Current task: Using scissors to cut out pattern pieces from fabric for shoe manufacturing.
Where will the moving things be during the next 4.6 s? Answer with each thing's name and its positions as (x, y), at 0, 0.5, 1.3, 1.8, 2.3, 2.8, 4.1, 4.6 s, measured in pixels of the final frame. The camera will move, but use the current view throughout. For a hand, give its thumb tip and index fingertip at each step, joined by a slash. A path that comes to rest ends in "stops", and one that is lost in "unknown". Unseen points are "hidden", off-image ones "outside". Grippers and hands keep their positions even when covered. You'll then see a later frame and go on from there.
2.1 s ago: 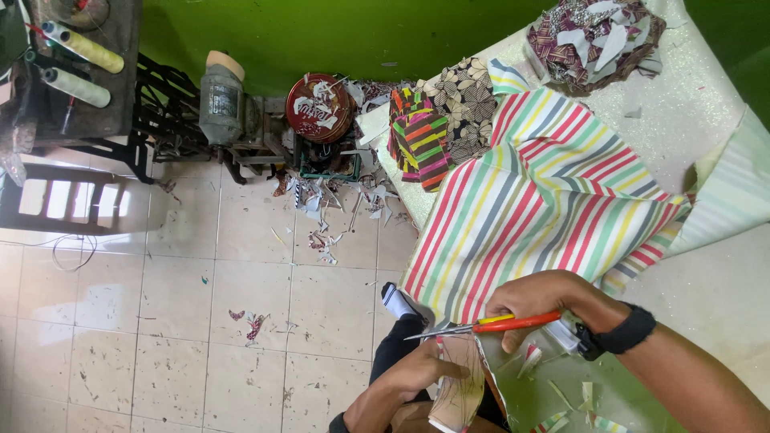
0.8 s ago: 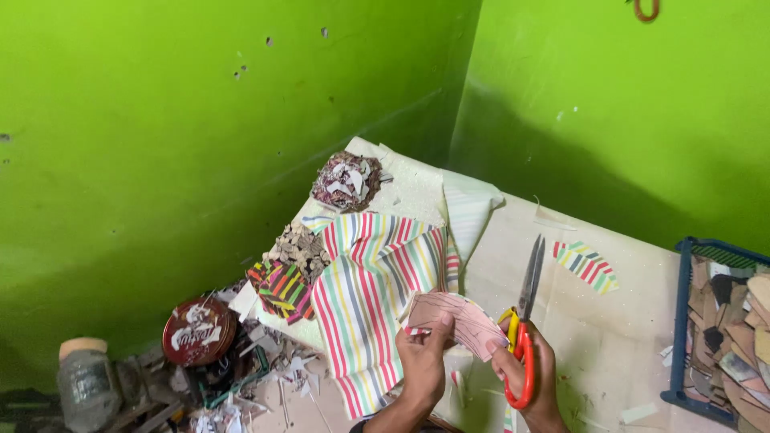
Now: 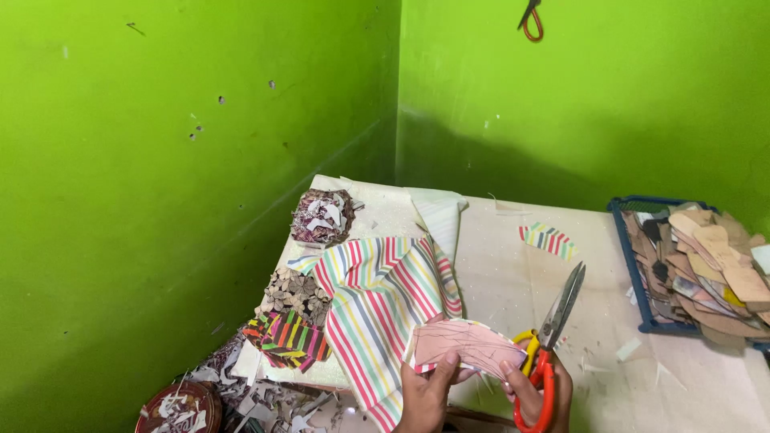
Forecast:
red and yellow handled scissors: (544, 349) (560, 388) (587, 407) (598, 416) (585, 407) (572, 390) (548, 350) (517, 361)
pink pattern template with striped fabric piece: (467, 346) (478, 362) (491, 373) (496, 381) (487, 379) (478, 368) (468, 352) (460, 401)
left hand: (451, 350)/(442, 320) (463, 363)/(450, 330) (480, 380)/(463, 341) (489, 391)/(471, 351) (482, 389)/(464, 352) (471, 375)/(456, 341) (447, 365)/(444, 349) (461, 371)/(460, 381)
right hand: (507, 366)/(516, 351) (515, 407)/(530, 375) (528, 411)/(550, 399) (537, 419)/(562, 413) (529, 413)/(552, 407) (520, 398)/(539, 391) (505, 362)/(521, 358) (491, 389)/(505, 374)

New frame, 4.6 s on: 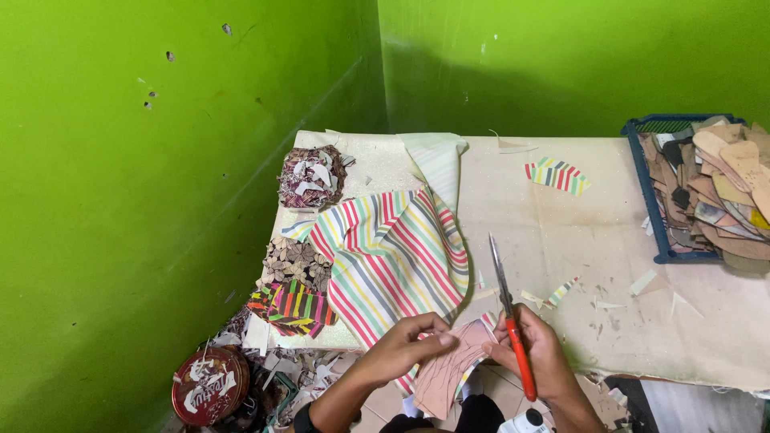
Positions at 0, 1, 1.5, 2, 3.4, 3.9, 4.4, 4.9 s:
red and yellow handled scissors: (510, 318) (575, 361) (596, 367) (602, 358) (593, 356) (589, 354) (587, 349) (583, 345)
pink pattern template with striped fabric piece: (452, 363) (498, 358) (549, 354) (559, 351) (551, 360) (550, 357) (548, 360) (545, 362)
left hand: (449, 337)/(451, 344) (511, 329)/(513, 325) (564, 324)/(560, 319) (570, 320)/(564, 308) (564, 328)/(555, 315) (563, 325)/(550, 311) (561, 327)/(551, 321) (559, 330)/(551, 324)
right hand: (484, 348)/(499, 331) (580, 401)/(557, 372) (608, 373)/(584, 379) (616, 370)/(589, 369) (600, 361)/(600, 380) (597, 352)/(594, 373) (597, 373)/(593, 371) (592, 351)/(589, 365)

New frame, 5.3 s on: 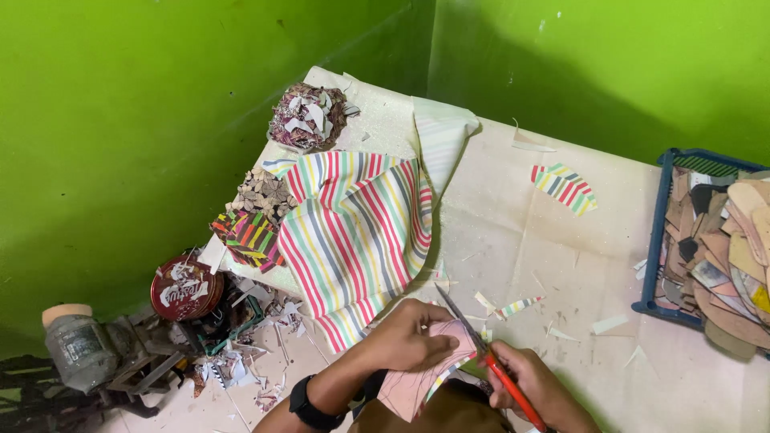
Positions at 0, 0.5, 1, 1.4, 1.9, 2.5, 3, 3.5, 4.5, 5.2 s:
red and yellow handled scissors: (485, 354) (474, 327) (425, 318) (416, 304) (417, 305) (437, 353) (413, 341) (417, 342) (395, 347) (396, 344)
pink pattern template with striped fabric piece: (428, 366) (401, 332) (377, 304) (369, 294) (372, 295) (344, 248) (367, 243) (371, 252) (362, 257) (365, 256)
left hand: (453, 344)/(455, 333) (409, 300)/(416, 297) (365, 268)/(376, 263) (362, 294)/(375, 276) (366, 311)/(374, 281) (349, 258)/(346, 239) (373, 256)/(369, 239) (378, 263)/(371, 250) stops
right hand: (478, 394)/(481, 370) (451, 351)/(454, 331) (390, 334)/(407, 321) (381, 318)/(398, 315) (386, 319)/(401, 314) (424, 377)/(422, 343) (389, 363)/(403, 326) (394, 370)/(407, 344) (367, 373)/(387, 331) (367, 368)/(381, 342)

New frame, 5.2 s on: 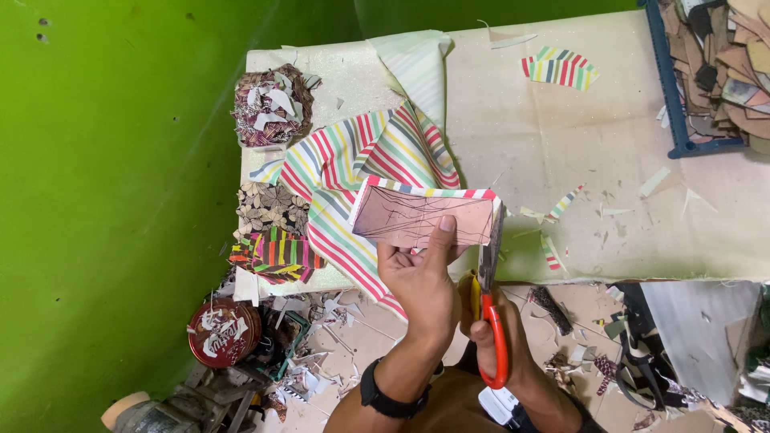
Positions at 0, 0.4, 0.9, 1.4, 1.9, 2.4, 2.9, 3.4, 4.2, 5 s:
red and yellow handled scissors: (486, 292) (490, 293) (491, 287) (483, 279) (479, 271) (482, 260) (500, 253) (494, 266) (494, 269) (494, 273)
pink pattern template with striped fabric piece: (425, 216) (428, 214) (429, 212) (422, 213) (419, 213) (425, 207) (422, 202) (432, 186) (450, 208) (443, 213)
left hand: (442, 221)/(423, 211) (446, 220)/(429, 213) (447, 221)/(431, 224) (439, 222)/(422, 219) (436, 221)/(416, 232) (441, 215)/(424, 224) (438, 211)/(422, 215) (452, 187)/(430, 175) (466, 207)/(453, 196) (462, 210)/(456, 205)
right hand: (476, 328)/(463, 296) (478, 322)/(469, 306) (478, 314)/(467, 294) (469, 305)/(464, 291) (468, 305)/(459, 282) (474, 292)/(459, 275) (497, 279)/(474, 262) (484, 301)/(481, 278) (498, 301)/(468, 256) (488, 306)/(476, 281)

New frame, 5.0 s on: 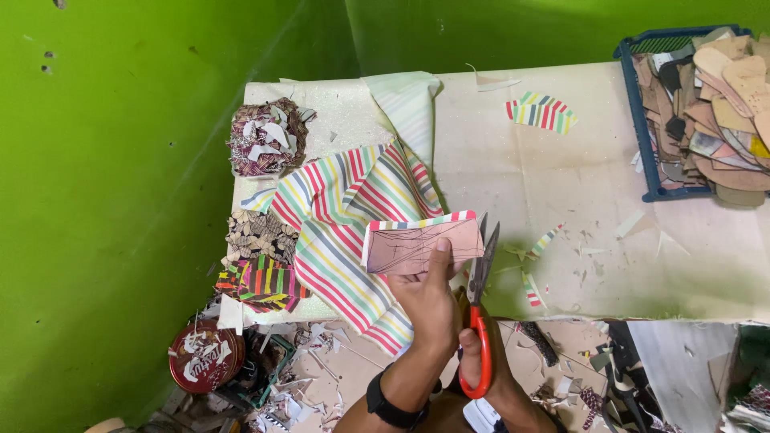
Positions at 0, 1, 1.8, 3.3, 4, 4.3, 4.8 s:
red and yellow handled scissors: (474, 303) (471, 311) (480, 307) (529, 311) (563, 293) (578, 290) (577, 288)
pink pattern template with striped fabric piece: (423, 244) (415, 244) (413, 246) (462, 249) (497, 236) stops
left hand: (441, 242)/(436, 237) (431, 244)/(419, 241) (431, 247)/(423, 242) (472, 261)/(463, 238) (510, 245)/(498, 228) (518, 245)/(506, 225) (515, 245)/(505, 231)
right hand: (467, 336)/(457, 310) (472, 350)/(455, 328) (474, 343)/(460, 321) (550, 342)/(512, 320) (577, 321)/(558, 316) (618, 317)/(560, 308) (616, 316)/(567, 312)

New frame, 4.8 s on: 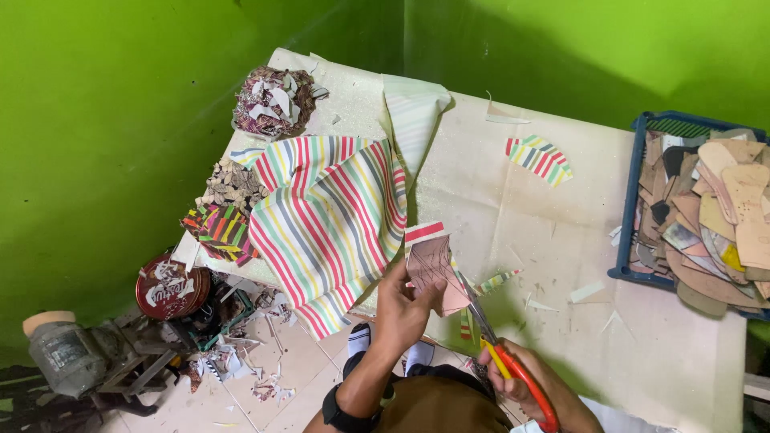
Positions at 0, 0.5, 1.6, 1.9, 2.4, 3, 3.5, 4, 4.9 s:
red and yellow handled scissors: (494, 344) (498, 346) (497, 343) (526, 335) (503, 316) (506, 354) (497, 339) (493, 336) (490, 336)
pink pattern template with striped fabric piece: (434, 268) (437, 269) (426, 265) (421, 260) (433, 264) (432, 264) (441, 268) stops
left hand: (441, 281)/(439, 265) (445, 281)/(441, 263) (435, 276)/(430, 256) (429, 273)/(424, 253) (442, 278)/(439, 255) (447, 281)/(433, 246) (453, 286)/(440, 259) (456, 288)/(443, 262) (458, 291)/(446, 268)
right hand: (512, 384)/(482, 364) (521, 390)/(483, 362) (494, 374)/(488, 363) (543, 389)/(508, 350) (493, 338)/(490, 326) (513, 363)/(497, 364) (507, 374)/(486, 352) (504, 371)/(483, 351) (503, 374)/(481, 359)

